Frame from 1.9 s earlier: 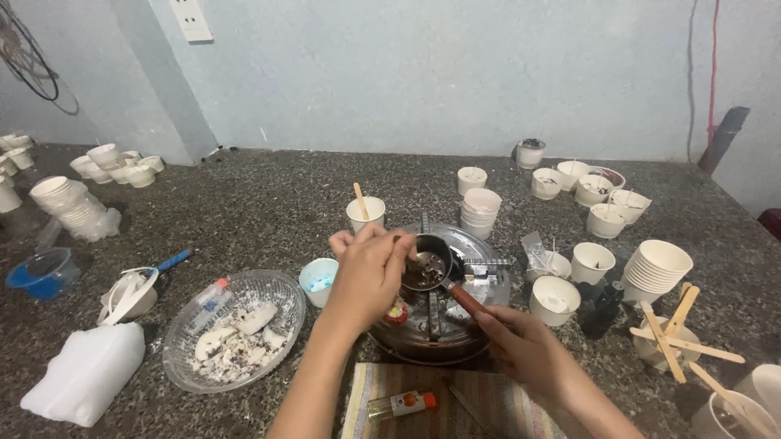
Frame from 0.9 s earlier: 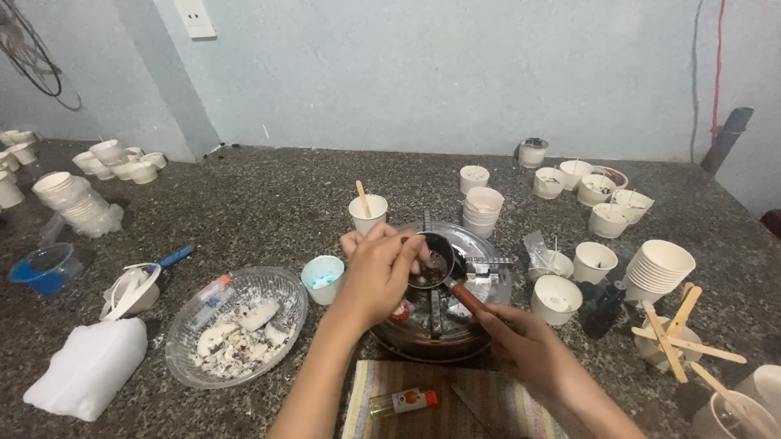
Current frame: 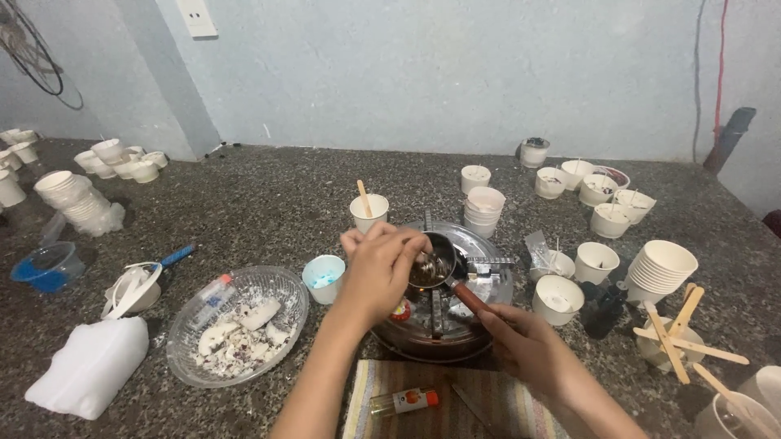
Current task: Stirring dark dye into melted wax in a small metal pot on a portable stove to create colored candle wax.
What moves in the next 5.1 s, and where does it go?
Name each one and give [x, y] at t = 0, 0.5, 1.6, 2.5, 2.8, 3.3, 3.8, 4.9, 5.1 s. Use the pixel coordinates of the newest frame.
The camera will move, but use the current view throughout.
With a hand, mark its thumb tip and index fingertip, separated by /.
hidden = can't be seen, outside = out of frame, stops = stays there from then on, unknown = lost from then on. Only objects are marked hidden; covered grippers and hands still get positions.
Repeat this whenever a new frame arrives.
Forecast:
left hand: [418, 242]/[433, 249] [414, 238]/[425, 244] [414, 240]/[425, 260] [413, 236]/[427, 261] [412, 238]/[419, 241] [414, 236]/[423, 257] [409, 235]/[422, 257] stops

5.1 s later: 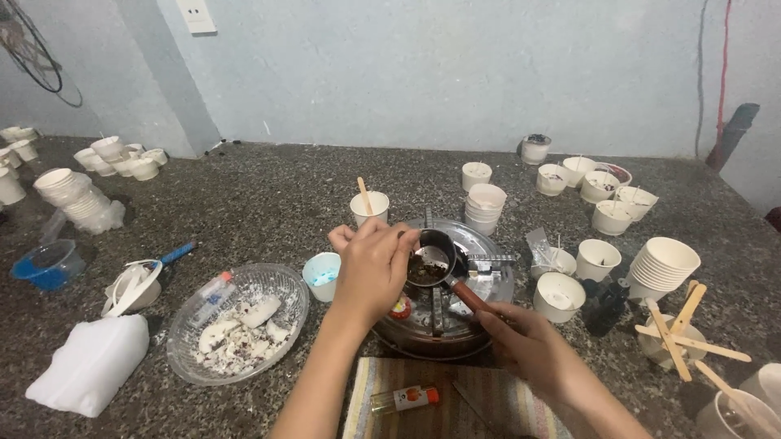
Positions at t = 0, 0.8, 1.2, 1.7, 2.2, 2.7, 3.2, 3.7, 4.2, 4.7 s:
left hand: [412, 234]/[418, 250] [416, 233]/[428, 259] [415, 233]/[429, 242] [416, 236]/[429, 237] [411, 235]/[420, 238] [409, 235]/[418, 245] [413, 235]/[417, 250] [412, 231]/[426, 259] [419, 235]/[431, 260] [415, 234]/[426, 234]

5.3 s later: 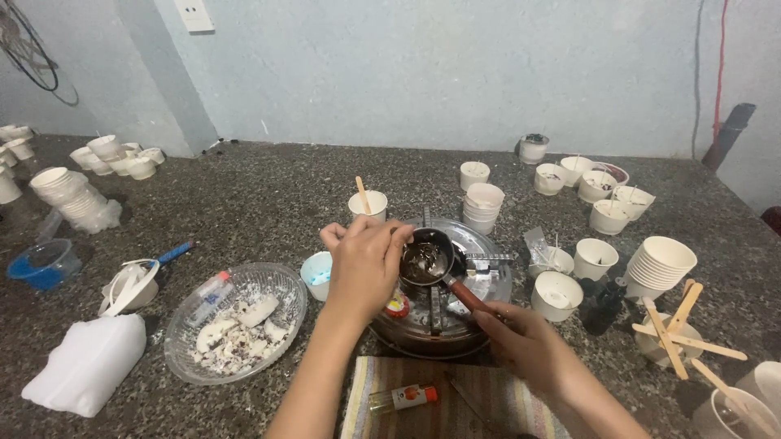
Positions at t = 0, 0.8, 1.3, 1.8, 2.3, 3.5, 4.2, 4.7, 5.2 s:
left hand: [408, 231]/[413, 237] [410, 234]/[414, 235] [411, 235]/[415, 233] [403, 228]/[413, 249] [398, 225]/[417, 242] [405, 230]/[406, 253] [411, 230]/[423, 258] [410, 234]/[417, 237] [402, 229]/[407, 252]

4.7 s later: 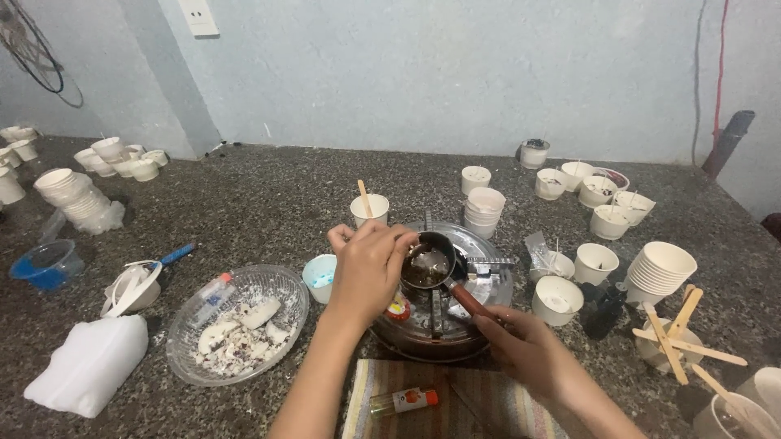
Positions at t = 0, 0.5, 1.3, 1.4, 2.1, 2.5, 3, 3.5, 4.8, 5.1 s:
left hand: [412, 237]/[419, 240] [405, 233]/[409, 255] [405, 229]/[415, 253] [407, 233]/[414, 244] [411, 233]/[419, 262] [411, 239]/[422, 235] [407, 233]/[413, 256] [404, 231]/[419, 241] [413, 241]/[421, 242] [418, 239]/[427, 260]

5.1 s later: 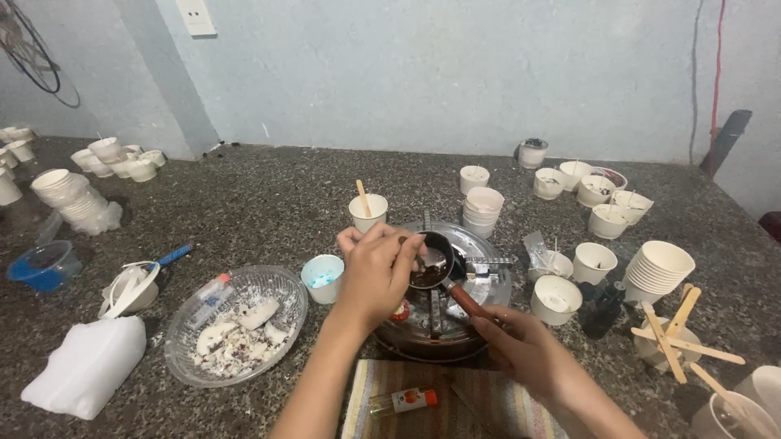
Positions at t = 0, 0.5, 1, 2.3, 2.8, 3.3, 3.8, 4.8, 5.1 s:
left hand: [417, 240]/[426, 261] [418, 244]/[421, 241] [413, 240]/[420, 242] [398, 222]/[416, 241] [424, 238]/[437, 250] [412, 236]/[416, 231] [416, 236]/[430, 239] [417, 242]/[429, 257] [431, 256]/[443, 258]
right hand: [477, 322]/[458, 322] [477, 321]/[456, 320] [490, 314]/[482, 333] [484, 313]/[474, 333] [485, 309]/[482, 333] [482, 312]/[468, 332] [480, 315]/[473, 337] [481, 320]/[467, 341] [479, 317]/[459, 328]

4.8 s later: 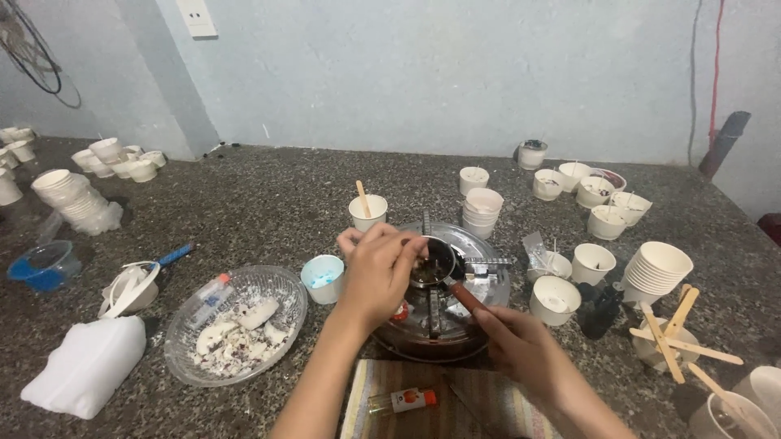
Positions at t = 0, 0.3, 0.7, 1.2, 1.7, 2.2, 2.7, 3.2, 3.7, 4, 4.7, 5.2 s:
left hand: [417, 242]/[429, 256] [430, 255]/[443, 257] [422, 250]/[433, 248] [419, 246]/[429, 248] [424, 255]/[433, 256] [424, 244]/[427, 239] [413, 237]/[418, 264] [425, 241]/[435, 264] [417, 241]/[422, 251] [427, 246]/[430, 243] [424, 244]/[427, 245] [420, 238]/[429, 273]
right hand: [481, 319]/[467, 340] [479, 317]/[459, 328] [477, 319]/[455, 319] [478, 317]/[458, 325] [476, 314]/[455, 329] [479, 317]/[458, 331] [478, 319]/[458, 337] [476, 313]/[479, 347] [477, 313]/[473, 343] [477, 312]/[463, 335] [476, 316]/[464, 345] [476, 321]/[461, 342]

